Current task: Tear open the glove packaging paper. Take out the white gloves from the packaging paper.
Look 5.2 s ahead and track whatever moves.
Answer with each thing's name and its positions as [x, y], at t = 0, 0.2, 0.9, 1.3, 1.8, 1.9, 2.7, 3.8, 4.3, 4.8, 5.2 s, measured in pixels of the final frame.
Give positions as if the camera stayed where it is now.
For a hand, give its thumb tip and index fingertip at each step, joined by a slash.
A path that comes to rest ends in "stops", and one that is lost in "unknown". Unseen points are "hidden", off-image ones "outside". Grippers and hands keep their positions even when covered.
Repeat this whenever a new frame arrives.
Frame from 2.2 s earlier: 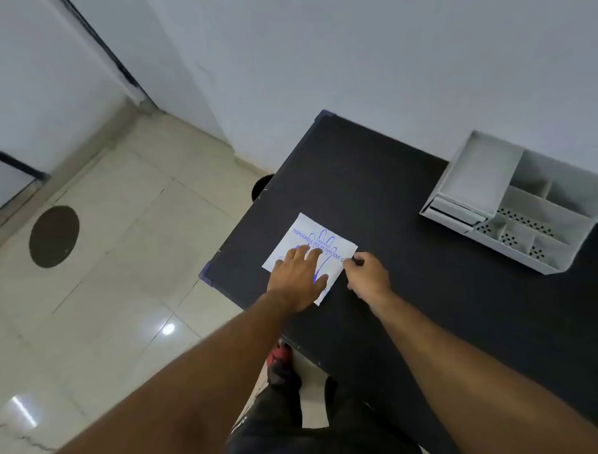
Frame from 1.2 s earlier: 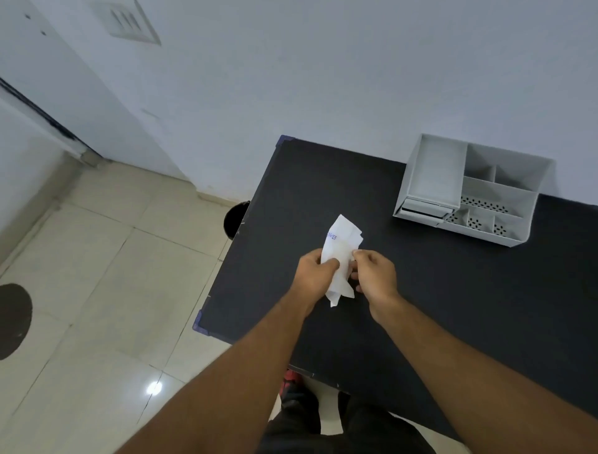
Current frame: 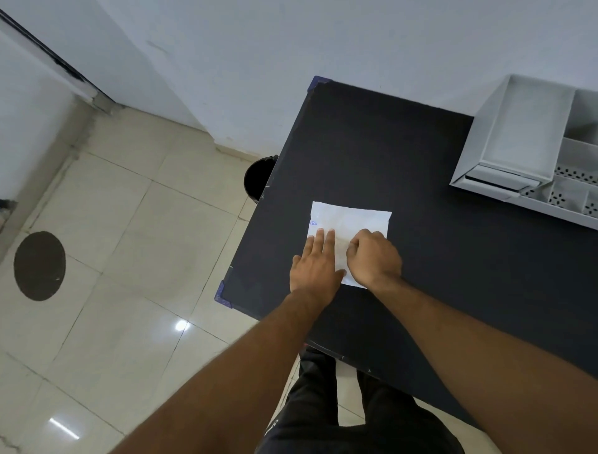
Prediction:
white glove packaging paper with blue print: [347, 240] [346, 239] [338, 242] [343, 203] [390, 225] [384, 235] [360, 241] [322, 222] [320, 222] [322, 219] [325, 216]
folded white gloves: hidden hidden hidden hidden hidden hidden hidden [382, 228] [380, 226] [367, 240] [370, 231]
left hand: [344, 266]/[328, 227] [343, 263]/[328, 228] [306, 240]/[304, 240] [335, 209]/[339, 209] [328, 237]/[319, 247] [325, 247]/[325, 249] [352, 209]/[349, 218] [346, 252]/[341, 227] [358, 243]/[352, 240] [358, 256]/[347, 250] [347, 257]/[345, 220]
right hand: [354, 240]/[356, 243] [349, 239]/[354, 243] [352, 230]/[348, 213] [341, 249]/[359, 217] [365, 241]/[370, 228] [363, 247]/[365, 237] [402, 246]/[398, 251] [380, 243]/[378, 246] [387, 226]/[375, 236] [369, 232]/[369, 238] [377, 226]/[373, 232]

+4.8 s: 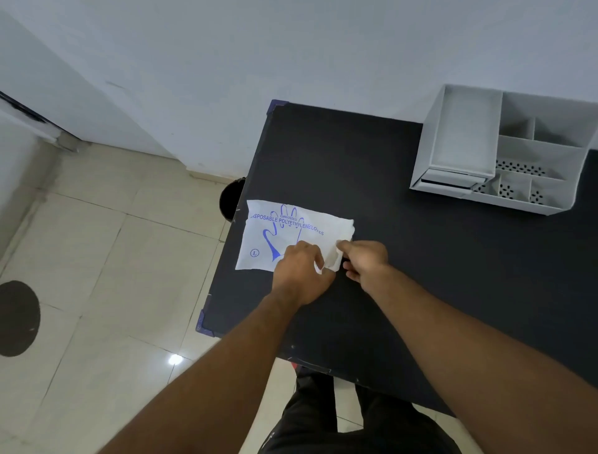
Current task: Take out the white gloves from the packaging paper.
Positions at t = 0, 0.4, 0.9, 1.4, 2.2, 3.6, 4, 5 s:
folded white gloves: [338, 251] [340, 243] [344, 239] [341, 242] [346, 247] [360, 246] [359, 243] [406, 234]
left hand: [331, 268]/[320, 264] [322, 270]/[315, 234] [335, 280]/[319, 237] [317, 273]/[311, 240] [321, 273]/[312, 226] [324, 273]/[319, 228] [326, 273]/[320, 231] [363, 292]/[351, 220]
right hand: [339, 243]/[340, 249] [345, 237]/[343, 243] [336, 258]/[332, 248] [335, 253]/[338, 241] [351, 240]/[353, 236] [359, 250]/[368, 240] [365, 255]/[369, 238] [417, 237]/[423, 226]

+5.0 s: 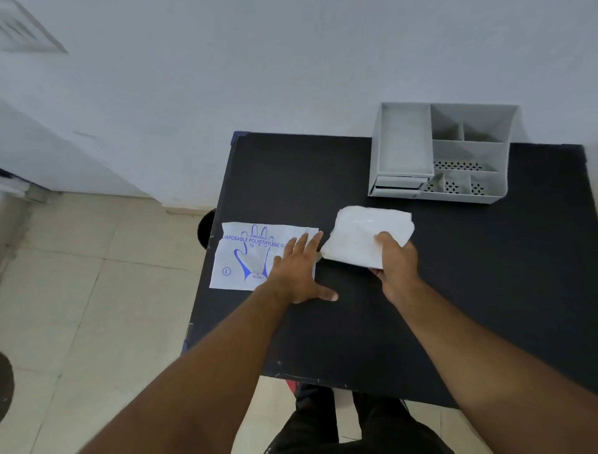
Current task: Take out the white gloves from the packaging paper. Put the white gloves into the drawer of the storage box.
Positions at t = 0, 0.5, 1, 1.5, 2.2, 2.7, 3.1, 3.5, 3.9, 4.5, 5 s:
folded white gloves: [367, 236] [393, 177] [369, 203] [342, 200] [336, 193] [343, 204] [351, 210] [345, 201] [357, 176] [394, 199] [406, 220]
gray storage box drawer: [402, 182] [402, 182] [402, 182] [398, 183] [398, 193] [402, 206] [401, 211] [404, 209] [407, 178] stops
left hand: [337, 296]/[318, 231] [364, 164]/[387, 195] [368, 198]/[359, 194] [337, 189]/[327, 188] [331, 186]/[327, 184] [337, 197]/[335, 194] [345, 203]/[343, 201] [339, 191]/[337, 187] [348, 168]/[349, 166] [388, 180]/[382, 174] [402, 199]/[392, 189]
right hand: [377, 237]/[381, 227] [411, 206]/[406, 189] [412, 214]/[405, 205] [402, 191]/[397, 191] [394, 196]/[388, 207] [396, 226]/[392, 236] [399, 238]/[392, 248] [401, 225]/[393, 244] [409, 191]/[403, 200] [412, 183]/[428, 172] [420, 187]/[427, 192]

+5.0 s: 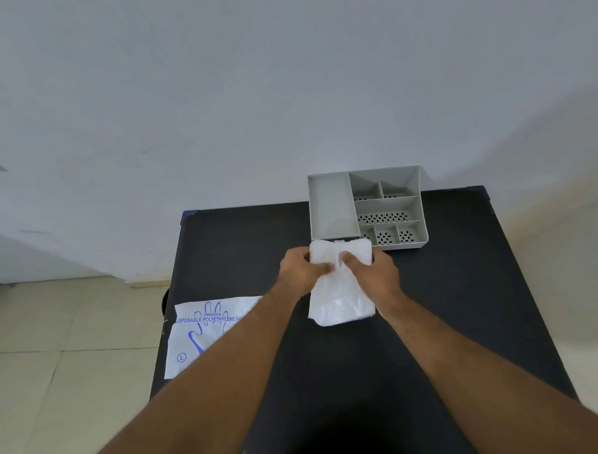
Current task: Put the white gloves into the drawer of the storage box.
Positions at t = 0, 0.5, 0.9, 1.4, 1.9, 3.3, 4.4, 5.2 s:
folded white gloves: [340, 282] [343, 281] [345, 277] [336, 282] [335, 274] [337, 270] [334, 258] [330, 279]
left hand: [333, 262]/[324, 254] [351, 273]/[336, 249] [320, 252]/[324, 251] [314, 261]/[314, 273] [312, 256]/[316, 264] [331, 266]/[316, 250] [328, 282]/[325, 269] [315, 277]/[316, 261]
right hand: [345, 251]/[354, 252] [357, 234]/[348, 250] [359, 241]/[355, 252] [351, 266]/[360, 256] [354, 264]/[355, 253] [357, 269]/[351, 258] [334, 272]/[331, 259] [314, 244]/[315, 253]

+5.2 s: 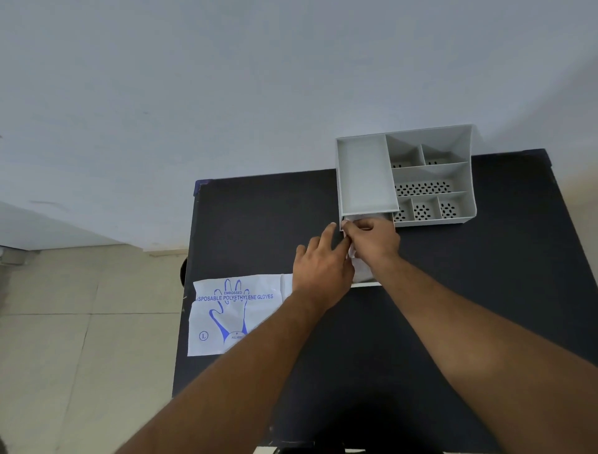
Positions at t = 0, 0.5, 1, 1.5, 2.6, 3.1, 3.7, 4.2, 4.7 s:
folded white gloves: [363, 260] [358, 249] [361, 238] [357, 248] [366, 225] [366, 220] [368, 221] [359, 222] [355, 235]
left hand: [346, 258]/[345, 239] [352, 252]/[347, 238] [359, 255]/[344, 220] [356, 255]/[338, 219] [367, 270]/[354, 221] [360, 266]/[349, 233] [365, 272]/[351, 226] [364, 267]/[353, 233] [361, 278]/[352, 242]
right hand: [344, 220]/[345, 230] [358, 225]/[365, 224] [354, 221]/[360, 221] [342, 222]/[345, 224] [362, 239]/[353, 231] [350, 243]/[349, 229] [352, 255]/[353, 220] [354, 249]/[359, 228] [350, 249]/[362, 225]

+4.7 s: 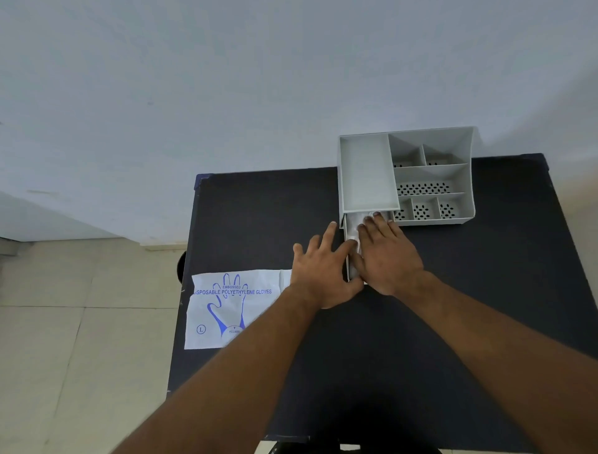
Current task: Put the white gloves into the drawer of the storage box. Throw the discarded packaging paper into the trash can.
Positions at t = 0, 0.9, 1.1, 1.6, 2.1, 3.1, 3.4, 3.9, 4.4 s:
white glove packaging paper with blue print: [236, 308] [236, 308] [236, 308] [236, 308] [236, 308] [236, 308] [236, 308] [236, 308] [202, 333]
folded white gloves: [356, 232] [367, 222] [366, 222] [369, 225] [368, 228] hidden hidden hidden hidden
gray storage box drawer: [368, 247] [369, 239] [369, 237] [370, 233] [369, 232] [365, 216] [365, 215] [370, 216] [370, 216]
left hand: [361, 274]/[352, 239] [352, 265]/[352, 232] [351, 253]/[352, 233] [351, 256]/[350, 232] [347, 255]/[348, 236] [341, 218]/[343, 200] [344, 217]/[345, 199] [328, 252]/[322, 233] [255, 305]/[221, 282]
right hand: [351, 246]/[363, 223] [354, 251]/[358, 225] [355, 248]/[361, 229] [358, 252]/[362, 233] [371, 261]/[364, 250] [390, 222]/[379, 200] [385, 219]/[378, 202] [335, 266]/[334, 240] [267, 298]/[271, 269]

